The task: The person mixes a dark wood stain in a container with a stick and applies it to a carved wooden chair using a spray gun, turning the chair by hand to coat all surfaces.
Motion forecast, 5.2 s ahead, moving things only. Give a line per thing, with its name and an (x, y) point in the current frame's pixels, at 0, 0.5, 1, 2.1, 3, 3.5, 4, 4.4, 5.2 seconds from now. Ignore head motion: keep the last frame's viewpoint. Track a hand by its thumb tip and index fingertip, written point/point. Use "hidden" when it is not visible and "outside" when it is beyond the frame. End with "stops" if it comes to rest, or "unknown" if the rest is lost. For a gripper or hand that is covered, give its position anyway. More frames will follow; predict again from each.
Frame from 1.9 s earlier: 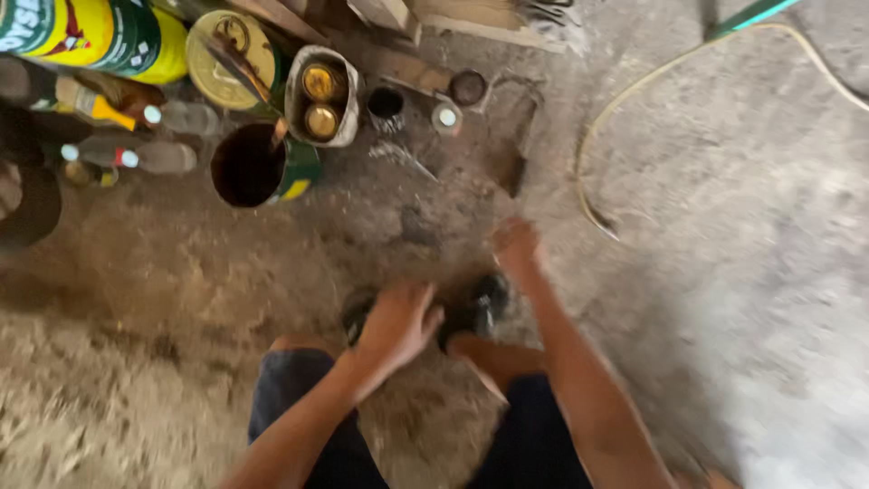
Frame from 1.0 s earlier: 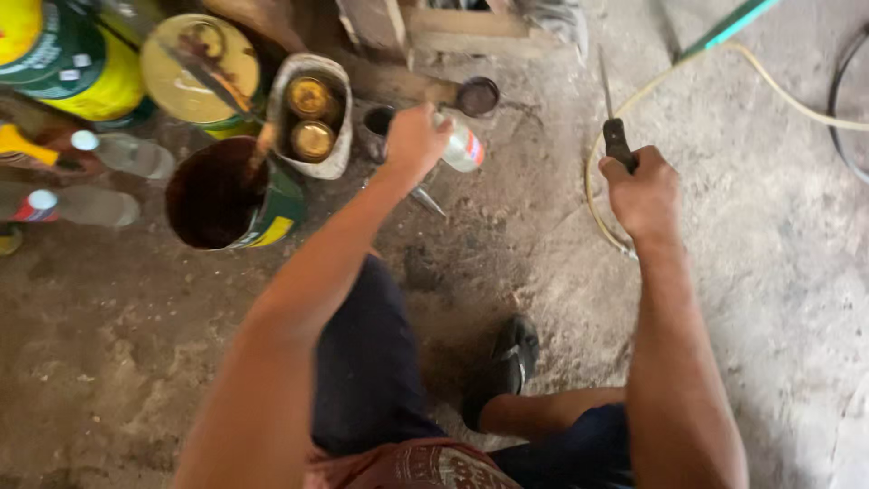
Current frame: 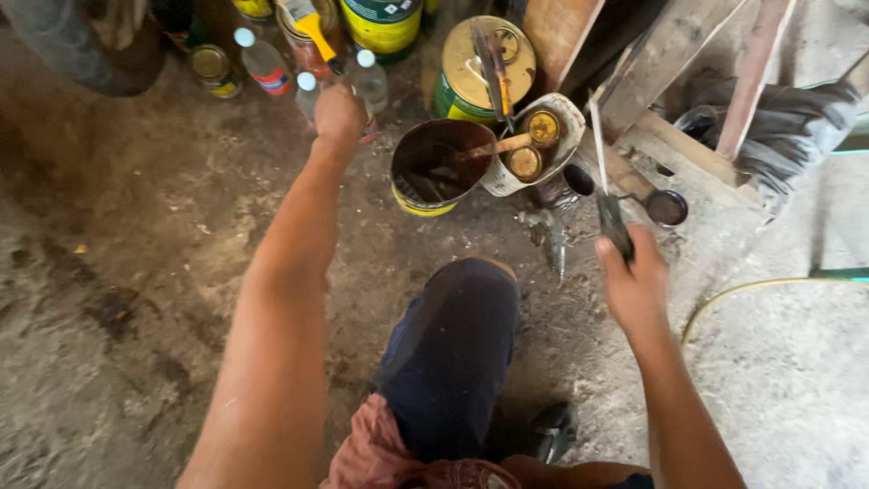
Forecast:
black-handled scraper: (607, 197) (510, 56) (407, 127) stops
clear bottle with white cap and orange-red label: (358, 125) (270, 180) stops
open green and yellow stain can: (440, 166) (440, 166) (388, 161) (381, 257) (581, 347) (581, 334) (607, 350) (598, 328) (601, 317)
wooden stirring stick: (497, 147) (497, 147) (449, 138) (468, 230) (612, 310) (595, 323) (629, 339) (631, 338) (617, 334)
left hand: (362, 101)/(354, 84) (320, 252)/(314, 239) (348, 181)/(342, 173) (302, 280)/(320, 256) (525, 348)/(533, 326) (550, 355)/(535, 331) (569, 348)/(554, 358) (575, 310)/(558, 300) (491, 253)/(453, 263)
right hand: (600, 244)/(618, 237) (507, 78)/(531, 75) (608, 242)/(628, 218) (660, 321)/(678, 297) (653, 342)/(655, 341) (601, 348)/(612, 340) (637, 351)/(639, 350) (635, 343)/(640, 339) (623, 332)/(626, 331)

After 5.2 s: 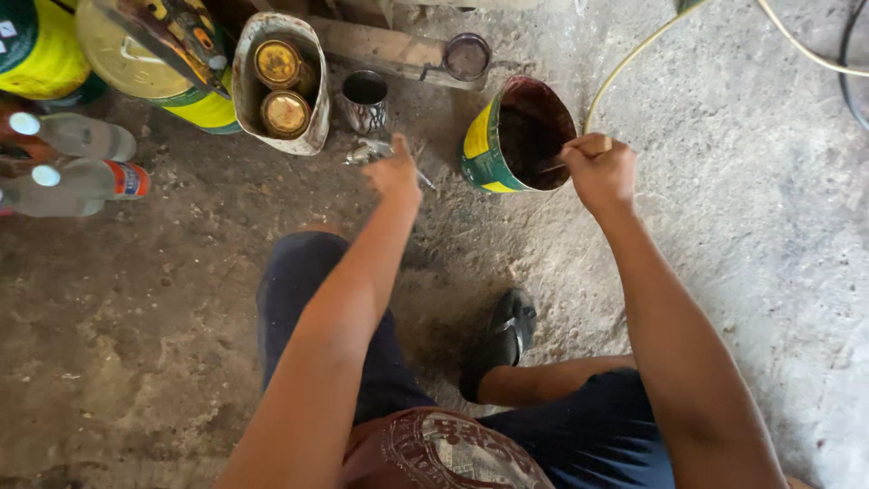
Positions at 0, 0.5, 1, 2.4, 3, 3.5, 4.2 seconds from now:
open green and yellow stain can: (517, 137) (517, 137) (517, 137) (517, 137) (517, 137) (495, 159) (542, 165)
wooden stirring stick: (577, 152) (549, 179) (535, 185) (609, 165) (624, 161) (557, 213) (608, 205)
metal spray gun with cup: (371, 136) (364, 123) (414, 138) (424, 145) (450, 136) (418, 135) (411, 130)
left hand: (401, 136)/(372, 170) (386, 111)/(370, 136) (416, 154)/(413, 148) (412, 151)/(415, 161) (435, 145)/(431, 148) (405, 141)/(409, 147) (403, 148)/(385, 142)
right hand: (566, 148)/(569, 144) (530, 173)/(541, 157) (510, 178)/(527, 156) (569, 172)/(571, 164) (584, 167)/(588, 160) (533, 205)/(537, 185) (578, 203)/(582, 181)

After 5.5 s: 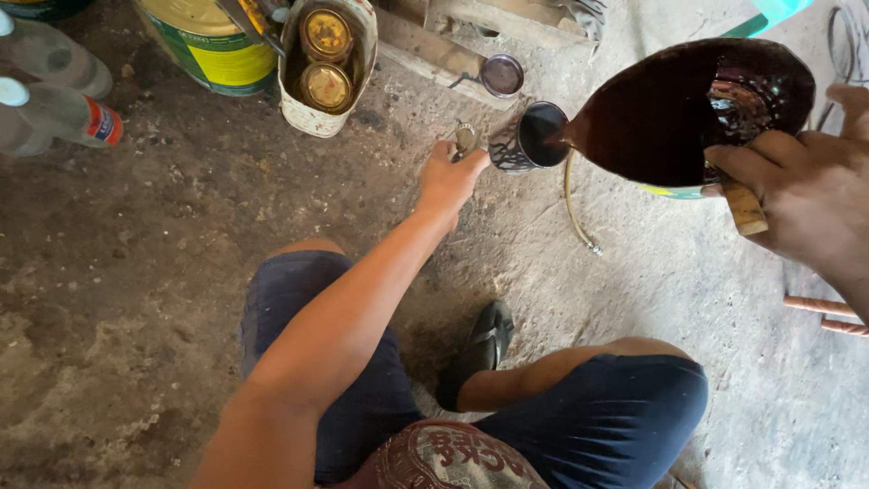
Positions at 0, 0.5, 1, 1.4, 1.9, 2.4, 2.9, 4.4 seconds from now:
open green and yellow stain can: (693, 118) (695, 111) (693, 112) (680, 121) (670, 130) (648, 173) (565, 163) (333, 67)
wooden stirring stick: (740, 201) (753, 193) (752, 194) (738, 198) (728, 197) (720, 215) (598, 196) hidden
metal spray gun with cup: (492, 145) (492, 149) (490, 152) (491, 155) (486, 155) (486, 134) (502, 116) (537, 149)
round metal cup lid: (501, 76) (501, 76) (501, 76) (501, 76) (501, 76) (501, 76) (501, 76) (639, 112)
left hand: (484, 154)/(457, 145) (487, 158)/(464, 150) (487, 159)/(459, 151) (487, 163)/(459, 155) (482, 163)/(454, 156) (480, 151)/(454, 144) (495, 141)/(477, 135) (532, 165)/(513, 161)
right hand: (719, 192)/(721, 162) (725, 199)/(731, 146) (731, 194)/(718, 148) (718, 210)/(709, 155) (698, 202)/(702, 163) (681, 215)/(688, 189) (573, 196)/(575, 174) (627, 144)/(694, 79)

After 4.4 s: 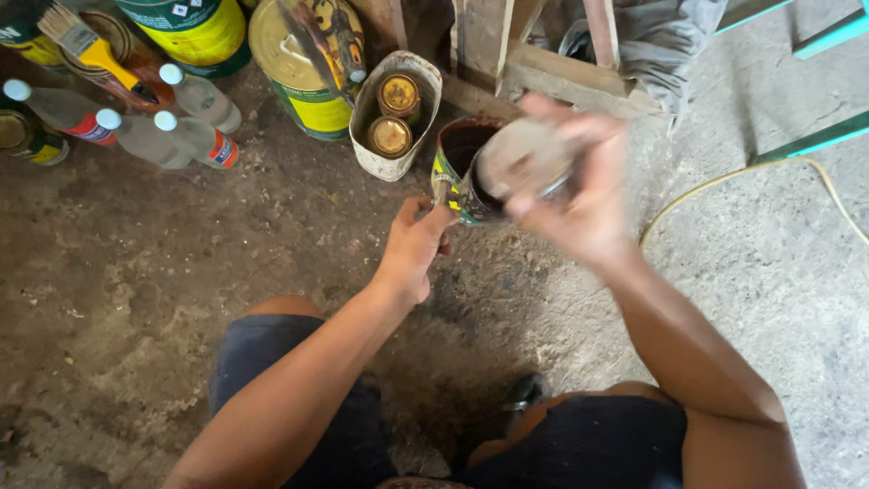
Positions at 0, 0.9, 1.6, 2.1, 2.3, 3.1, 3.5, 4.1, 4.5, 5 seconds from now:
metal spray gun with cup: (464, 194) (472, 200) (501, 197) (541, 204) (557, 181) outside outside outside outside outside
round metal cup lid: (524, 160) (524, 186) (556, 179) (604, 192) (572, 208) outside outside outside outside outside
yellow air hose: (720, 179) (720, 179) (720, 179) (720, 179) (720, 179) (738, 197) outside outside hidden hidden
left hand: (452, 211)/(445, 205) (460, 219)/(453, 205) (492, 217)/(487, 198) (524, 219)/(526, 197) (543, 201)/(541, 177) outside outside outside outside outside
right hand: (510, 194)/(569, 127) (512, 225)/(553, 148) (533, 202)/(530, 164) (564, 197)/(586, 139) (606, 194)/(648, 140) (652, 373)/(655, 390) outside outside unknown

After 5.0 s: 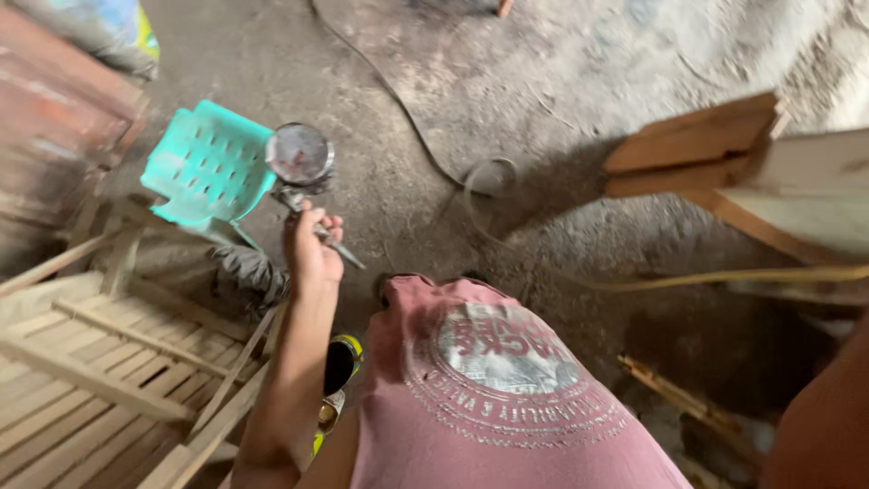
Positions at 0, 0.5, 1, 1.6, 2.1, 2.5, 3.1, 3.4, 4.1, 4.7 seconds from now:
metal spray gun with cup: (296, 193) (328, 161) (371, 155) (450, 80) (505, 61) (533, 58) (544, 75) (507, 76) (428, 20) outside
round metal cup lid: (299, 152) (330, 116) (370, 90) outside outside outside outside outside outside outside
yellow air hose: (706, 277) (645, 136) (727, 210) (740, 273) hidden hidden hidden hidden (436, 148) outside
left hand: (317, 209)/(309, 203) (344, 184)/(336, 173) (383, 172)/(381, 180) (460, 90)/(457, 108) (509, 53)/(507, 81) (538, 51)/(534, 74) (549, 84)/(548, 98) (516, 93)/(522, 108) (431, 40)/(435, 51) outside
right hand: (797, 241)/(823, 225) (829, 255)/(864, 241) (795, 179)/(845, 158) (591, 194)/(610, 157) (564, 204)/(585, 168) (560, 188)/(585, 154) (567, 201)/(573, 190) (515, 183)/(547, 153) (423, 87)/(424, 39) outside

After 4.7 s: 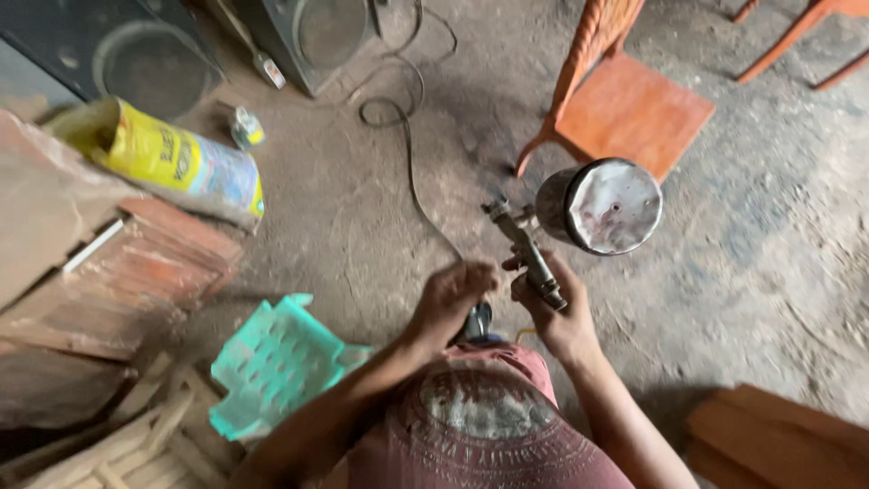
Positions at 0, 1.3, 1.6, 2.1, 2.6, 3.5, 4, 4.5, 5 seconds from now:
metal spray gun with cup: (532, 227) outside outside outside outside outside outside outside outside
round metal cup lid: (614, 205) outside outside outside outside outside outside outside outside
yellow air hose: (524, 333) outside outside outside outside outside outside outside outside
left hand: (483, 276)/(491, 264) outside outside outside outside outside outside outside outside
right hand: (515, 284)/(513, 253) outside outside outside outside outside outside outside outside

